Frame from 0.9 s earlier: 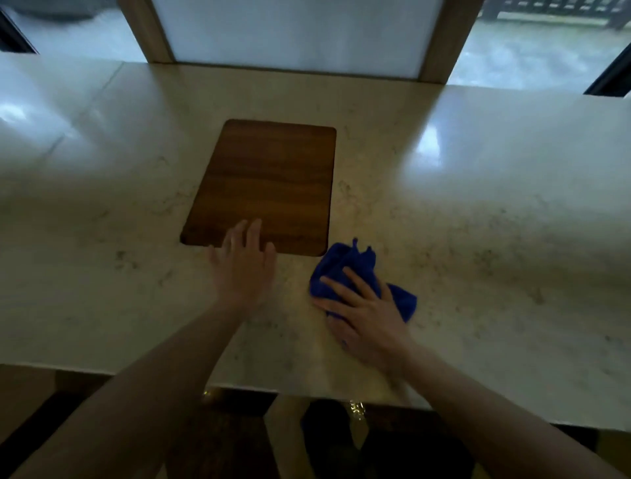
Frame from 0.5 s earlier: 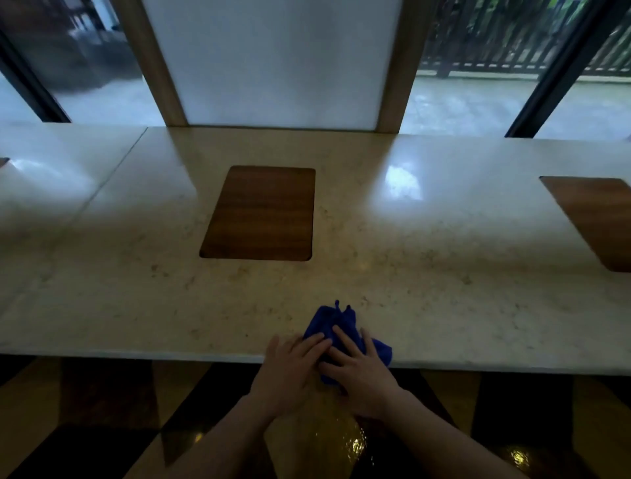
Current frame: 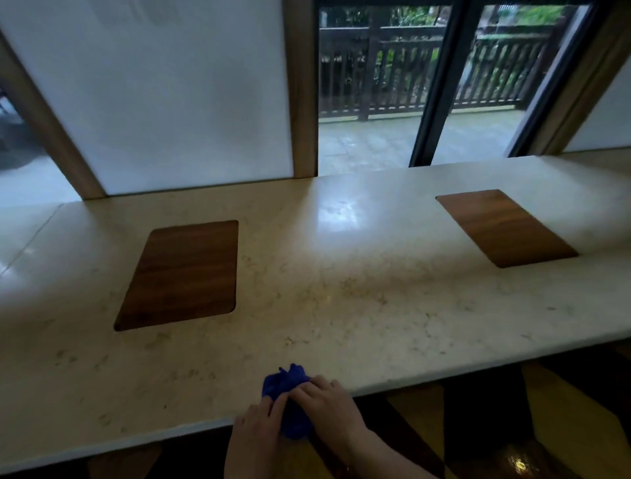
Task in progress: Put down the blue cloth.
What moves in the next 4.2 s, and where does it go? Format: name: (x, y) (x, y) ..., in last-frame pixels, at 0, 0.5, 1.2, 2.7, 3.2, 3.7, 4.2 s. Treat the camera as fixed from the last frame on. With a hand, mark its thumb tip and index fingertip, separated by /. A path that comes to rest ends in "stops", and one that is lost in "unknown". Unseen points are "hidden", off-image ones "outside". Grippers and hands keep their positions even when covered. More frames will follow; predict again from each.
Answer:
blue cloth: (290, 397) (559, 357) outside outside outside outside outside
left hand: (286, 463)/(288, 415) (545, 355)/(555, 334) outside outside outside outside outside
right hand: (306, 413)/(294, 397) (590, 377)/(597, 340) outside outside outside outside outside

